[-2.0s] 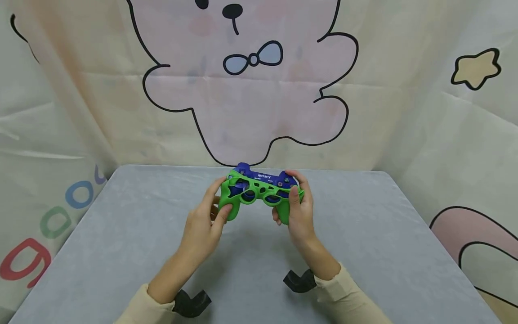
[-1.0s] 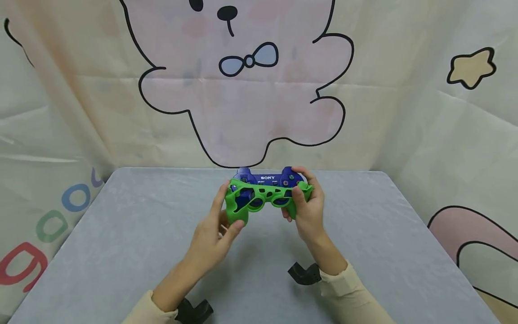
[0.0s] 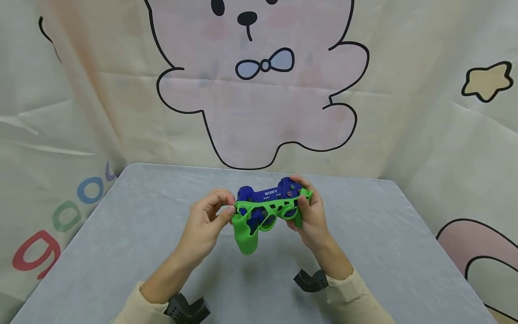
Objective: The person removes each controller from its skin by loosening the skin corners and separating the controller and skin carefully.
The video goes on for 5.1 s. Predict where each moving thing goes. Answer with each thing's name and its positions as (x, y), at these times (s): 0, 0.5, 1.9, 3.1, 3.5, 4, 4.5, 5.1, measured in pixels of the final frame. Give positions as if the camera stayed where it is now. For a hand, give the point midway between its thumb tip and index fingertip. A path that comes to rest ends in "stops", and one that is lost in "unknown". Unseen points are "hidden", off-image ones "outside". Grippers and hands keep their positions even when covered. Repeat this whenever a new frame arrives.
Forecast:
blue game controller: (271, 198) (283, 198) (249, 195) (249, 193) (247, 192) (248, 191) (249, 195) (240, 186)
green silicone controller skin: (274, 209) (284, 210) (251, 208) (251, 206) (250, 204) (251, 203) (250, 206) (243, 197)
left hand: (239, 208) (243, 222) (240, 203) (239, 200) (236, 197) (236, 198) (238, 199) (230, 193)
right hand: (300, 187) (314, 184) (283, 199) (290, 196) (287, 195) (289, 203) (287, 206) (273, 207)

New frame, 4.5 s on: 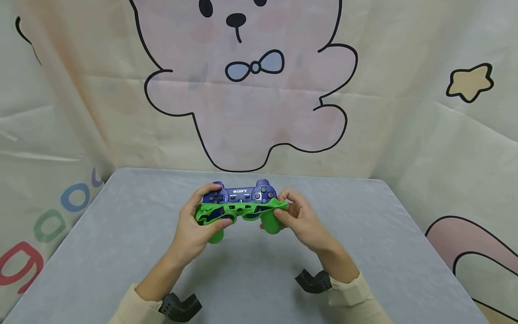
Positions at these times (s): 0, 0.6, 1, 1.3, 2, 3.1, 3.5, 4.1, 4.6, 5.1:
blue game controller: (240, 198) (232, 189) (230, 188) (227, 188) (225, 182) (249, 199) (250, 196) (245, 201) (251, 198) (237, 206)
green silicone controller skin: (241, 210) (235, 201) (234, 199) (231, 198) (227, 192) (249, 212) (250, 208) (245, 214) (252, 211) (242, 219)
left hand: (229, 203) (221, 196) (220, 196) (218, 196) (212, 191) (237, 205) (238, 208) (227, 213) (243, 213) (241, 220)
right hand: (278, 208) (265, 210) (272, 216) (268, 216) (267, 222) (268, 202) (267, 201) (262, 206) (265, 202) (250, 211)

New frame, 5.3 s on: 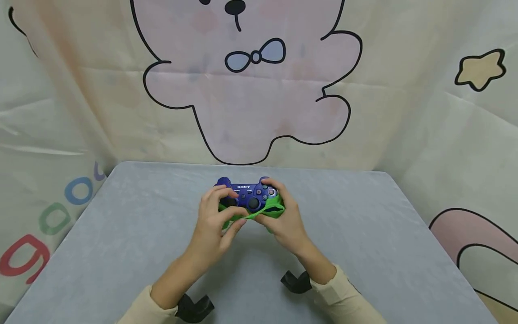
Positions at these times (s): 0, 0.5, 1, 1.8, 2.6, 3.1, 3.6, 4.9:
blue game controller: (245, 196) (262, 178) (265, 179) (269, 174) (269, 174) (267, 176) (258, 182) (256, 185)
green silicone controller skin: (251, 215) (260, 190) (262, 193) (269, 188) (268, 187) (267, 189) (263, 196) (261, 201)
left hand: (250, 218) (230, 190) (233, 194) (239, 200) (236, 202) (231, 194) (224, 196) (231, 203)
right hand: (259, 199) (280, 185) (281, 187) (290, 181) (291, 179) (291, 179) (284, 183) (279, 187)

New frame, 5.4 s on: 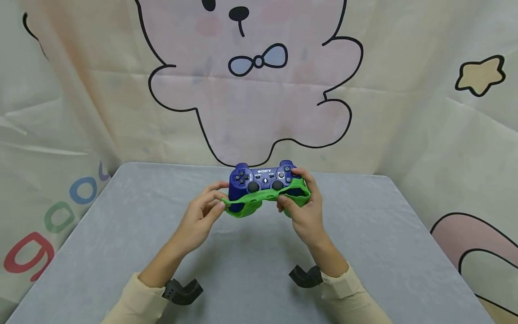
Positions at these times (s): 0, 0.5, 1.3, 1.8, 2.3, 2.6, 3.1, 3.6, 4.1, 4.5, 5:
blue game controller: (265, 180) (271, 175) (252, 187) (248, 189) (242, 188) (234, 183) (234, 180) (230, 175) (229, 172) (217, 167) (208, 169)
green silicone controller skin: (266, 195) (271, 193) (266, 205) (264, 208) (259, 208) (255, 201) (256, 200) (259, 193) (265, 190) (265, 188) (259, 182)
left hand: (231, 205) (241, 214) (232, 192) (230, 192) (226, 192) (218, 188) (214, 186) (209, 183) (209, 175) (198, 171) (191, 172)
right hand: (288, 182) (300, 175) (279, 186) (276, 189) (276, 186) (273, 187) (272, 188) (279, 185) (288, 182) stops

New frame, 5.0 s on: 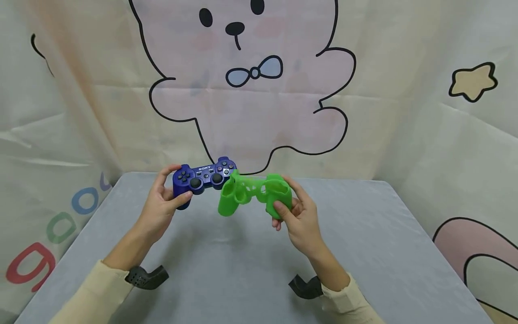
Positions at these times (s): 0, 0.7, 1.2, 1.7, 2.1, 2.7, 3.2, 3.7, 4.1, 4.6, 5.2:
blue game controller: (206, 176) (208, 181) (217, 182) (220, 185) (217, 185) stops
green silicone controller skin: (255, 189) (268, 193) (272, 195) (271, 195) (268, 195) (266, 197) (260, 204) (253, 203) (247, 206) (241, 212) (244, 220)
left hand: (189, 180) (195, 179) (206, 179) (210, 179) (205, 181) (209, 177) (249, 198) (236, 214) (226, 200) (216, 203) (230, 216)
right hand: (280, 190) (279, 190) (278, 191) (278, 192) (277, 192) (274, 193) (272, 199) (281, 192) (276, 197) (268, 204) (270, 203)

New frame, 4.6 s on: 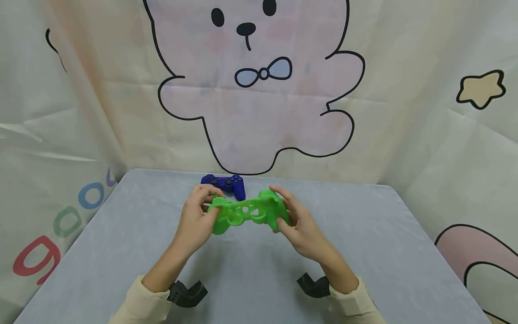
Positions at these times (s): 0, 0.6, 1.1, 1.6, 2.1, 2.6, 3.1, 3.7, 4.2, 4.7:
green silicone controller skin: (249, 212) (252, 219) (257, 211) (257, 210) (259, 212) (259, 208) (268, 200) (275, 212) (273, 216) (274, 219)
left hand: (225, 203) (238, 216) (233, 210) (235, 207) (236, 218) (235, 206) (252, 191) (263, 204) (259, 208) (261, 215)
right hand: (277, 205) (279, 204) (287, 206) (286, 202) (288, 202) (285, 197) (293, 191) (298, 205) (296, 208) (295, 212)

